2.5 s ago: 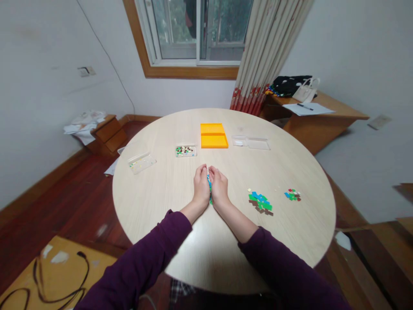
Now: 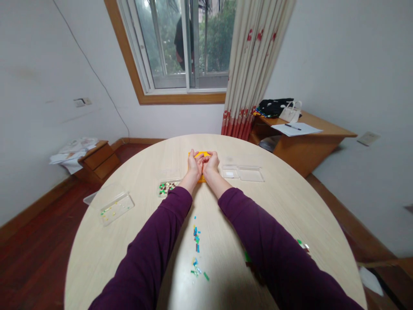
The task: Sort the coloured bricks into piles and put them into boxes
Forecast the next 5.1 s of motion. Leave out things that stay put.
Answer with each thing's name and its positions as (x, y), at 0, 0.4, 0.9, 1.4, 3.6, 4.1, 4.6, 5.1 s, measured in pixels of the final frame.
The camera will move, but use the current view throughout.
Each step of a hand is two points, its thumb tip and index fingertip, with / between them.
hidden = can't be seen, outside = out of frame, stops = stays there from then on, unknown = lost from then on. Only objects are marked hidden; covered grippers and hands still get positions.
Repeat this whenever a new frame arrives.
bunch of small coloured bricks: (203, 160) (201, 175) (201, 175) (201, 175) hidden hidden hidden hidden
bunch of small blue and green bricks: (197, 250) (197, 250) (197, 250) (193, 235) hidden hidden hidden hidden
left hand: (191, 150)/(198, 152) (197, 168)/(198, 168) (190, 287)/(189, 247) (184, 240)/(190, 242) unknown
right hand: (207, 150)/(209, 154) (205, 180)/(203, 179) (202, 262)/(187, 241) (191, 243)/(195, 234) (213, 213)/(207, 210) (203, 231)/(200, 234) (211, 228)/(205, 233) (208, 169)/(207, 170)

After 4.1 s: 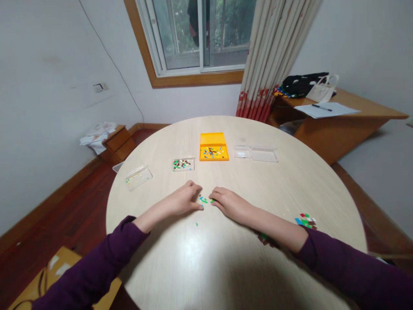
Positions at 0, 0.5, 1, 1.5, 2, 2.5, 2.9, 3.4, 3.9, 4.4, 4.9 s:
few thin green and blue bricks: (205, 201) (211, 202) (212, 204) (212, 204) (212, 204) (208, 202) (206, 205) (205, 205) (201, 206) (208, 199) (213, 187)
left hand: (202, 205)/(203, 191) (203, 200)/(207, 203) (203, 201)/(205, 205) (198, 195)/(201, 200) (208, 147)/(213, 147) (201, 198)/(201, 195) (200, 200)/(203, 205) (198, 201)/(200, 206) (192, 210)/(196, 212) (194, 224)/(200, 232) (193, 225)/(197, 231)
right hand: (213, 201)/(209, 204) (220, 199)/(214, 203) (220, 148)/(218, 150) (225, 147)/(220, 146) (224, 206)/(221, 201) (210, 204)/(206, 203) (209, 203)/(207, 207) (214, 203)/(209, 205) (205, 204)/(202, 210) (215, 197)/(209, 201) (218, 185)/(214, 189)

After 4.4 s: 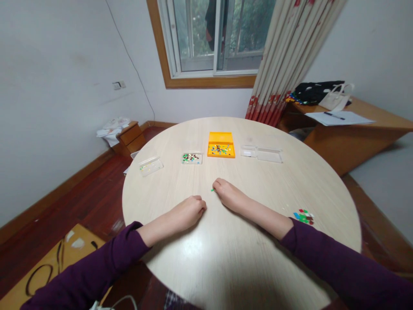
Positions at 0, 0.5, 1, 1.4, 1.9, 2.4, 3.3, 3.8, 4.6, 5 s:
few thin green and blue bricks: (213, 189) (219, 178) (221, 146) (225, 148) hidden hidden hidden hidden hidden hidden
pile of flat blue, green and brown bricks: (263, 223) (263, 223) (263, 223) (263, 223) (263, 223) (263, 223) (263, 223) (263, 223) (251, 205) (246, 190)
left hand: (199, 210)/(204, 217) (198, 210)/(201, 217) (201, 160)/(205, 164) (215, 146)/(219, 147) (213, 191)/(216, 192) (219, 193)/(221, 198) (206, 165)/(210, 165) (227, 201)/(229, 199) (235, 202)/(235, 197) (233, 193)/(235, 193)
right hand: (220, 189)/(213, 193) (223, 179)/(219, 182) (221, 149)/(218, 152) (227, 149)/(223, 152) (218, 178)/(216, 182) (224, 141)/(219, 144) (222, 182)/(220, 188) (239, 152)/(232, 152) (239, 211)/(246, 205) (242, 194)/(244, 195)

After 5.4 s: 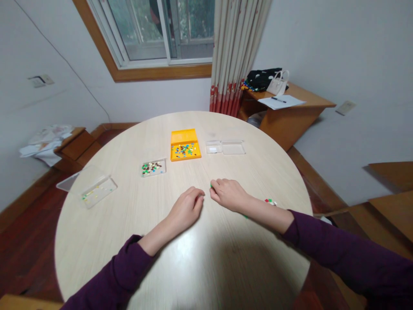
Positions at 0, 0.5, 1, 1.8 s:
left hand: (201, 198)/(205, 198) (199, 197)/(205, 199) (198, 197)/(204, 200) (200, 191)/(200, 181)
right hand: (211, 189)/(214, 188) (212, 183)/(214, 183) (212, 154)/(213, 163) (212, 196)/(204, 176)

